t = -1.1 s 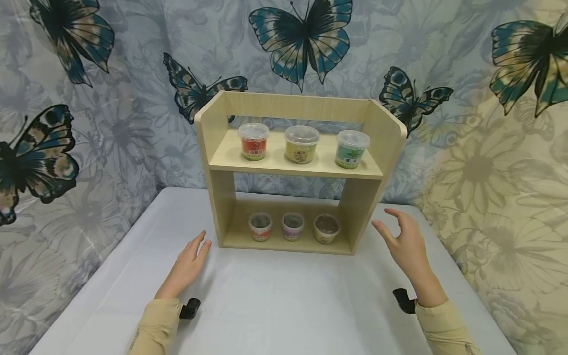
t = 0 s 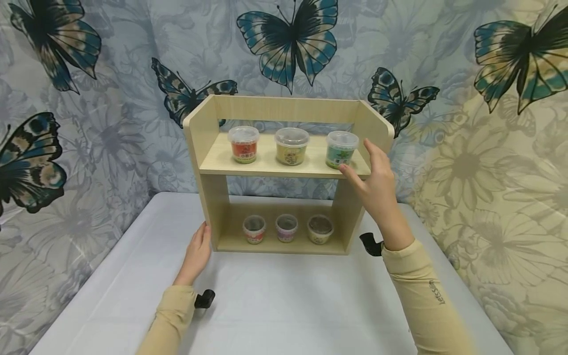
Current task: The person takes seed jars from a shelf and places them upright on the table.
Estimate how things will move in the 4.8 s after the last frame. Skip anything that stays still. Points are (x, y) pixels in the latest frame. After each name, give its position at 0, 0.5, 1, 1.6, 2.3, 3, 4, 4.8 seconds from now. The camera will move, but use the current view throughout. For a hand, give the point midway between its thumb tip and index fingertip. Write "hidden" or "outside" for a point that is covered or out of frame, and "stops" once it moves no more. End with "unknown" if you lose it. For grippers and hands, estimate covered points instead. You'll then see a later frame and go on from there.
green-label seed jar: (341, 149) (341, 149) (340, 150) (341, 150) (338, 153) (300, 187) (252, 243) (244, 260)
right hand: (361, 153) (356, 138) (353, 137) (354, 138) (350, 143) (315, 181) (261, 240) (251, 255)

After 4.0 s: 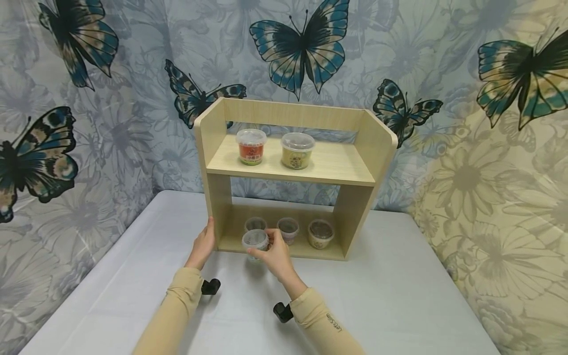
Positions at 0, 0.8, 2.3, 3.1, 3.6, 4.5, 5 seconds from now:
green-label seed jar: (255, 244) (246, 260) (248, 265) stops
right hand: (263, 241) (253, 256) (254, 265) (276, 262) (294, 229) (325, 153) (317, 142)

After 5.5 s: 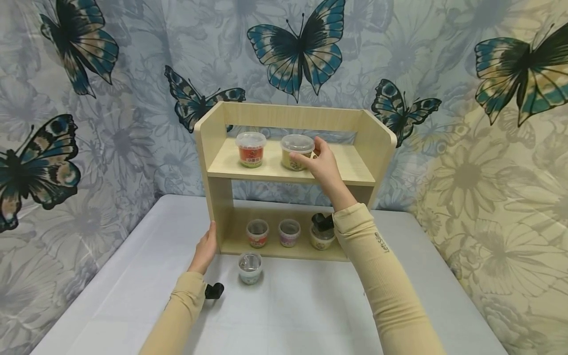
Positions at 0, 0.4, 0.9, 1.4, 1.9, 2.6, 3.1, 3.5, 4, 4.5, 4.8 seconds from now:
wide yellow-label seed jar: (297, 152) (297, 153) (297, 152) (300, 149) (305, 150) (302, 187) (297, 218) (292, 235) (290, 248) (286, 261) (285, 264)
right hand: (312, 144) (307, 145) (308, 145) (312, 142) (319, 148) (316, 187) (310, 218) (305, 234) (302, 245) (297, 257) (295, 260)

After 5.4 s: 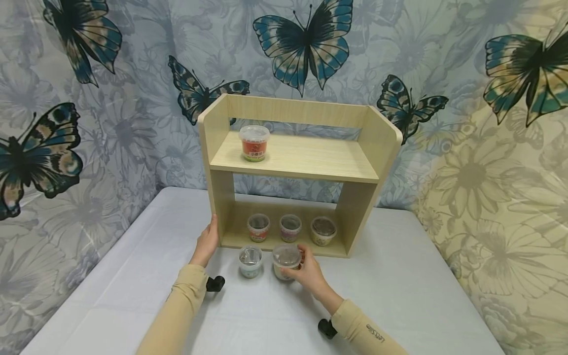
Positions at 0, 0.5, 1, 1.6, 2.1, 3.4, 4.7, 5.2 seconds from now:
right hand: (297, 258) (296, 262) (297, 264) (299, 243) (283, 223) (274, 135) (266, 137) (266, 137)

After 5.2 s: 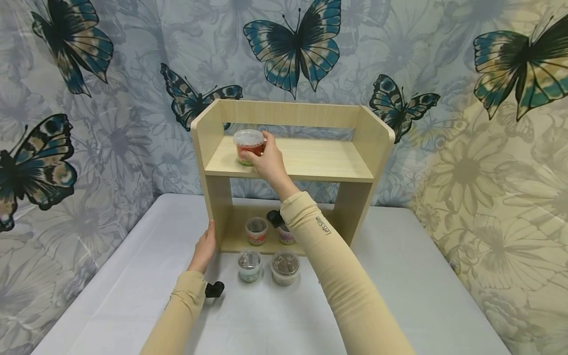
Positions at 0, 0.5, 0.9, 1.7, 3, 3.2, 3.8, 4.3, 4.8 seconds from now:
red-label seed jar: (249, 147) (251, 145) (250, 150) (279, 192) (316, 254) (318, 257) (320, 264) stops
right hand: (260, 141) (261, 139) (261, 146) (291, 192) (326, 252) (328, 256) (330, 262) (330, 265) (328, 268)

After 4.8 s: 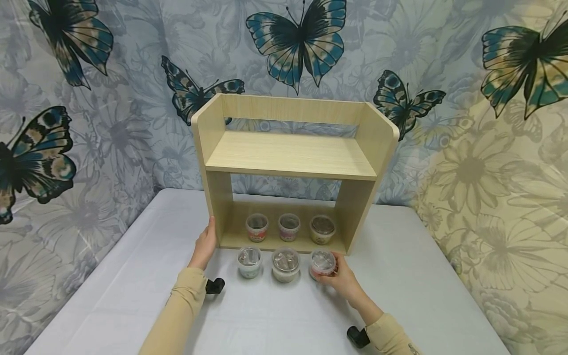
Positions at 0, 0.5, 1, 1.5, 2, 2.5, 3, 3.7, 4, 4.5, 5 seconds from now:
wide cream-label jar of dark seeds: (322, 229) (322, 229) (322, 229) (322, 229) (322, 229) (323, 230) (323, 229) (322, 229) (322, 228) (324, 221) (319, 216)
right hand: (329, 266) (335, 260) (341, 240) (338, 227) (337, 223) (336, 224) (334, 226) (332, 228) (332, 227) (334, 220) (329, 213)

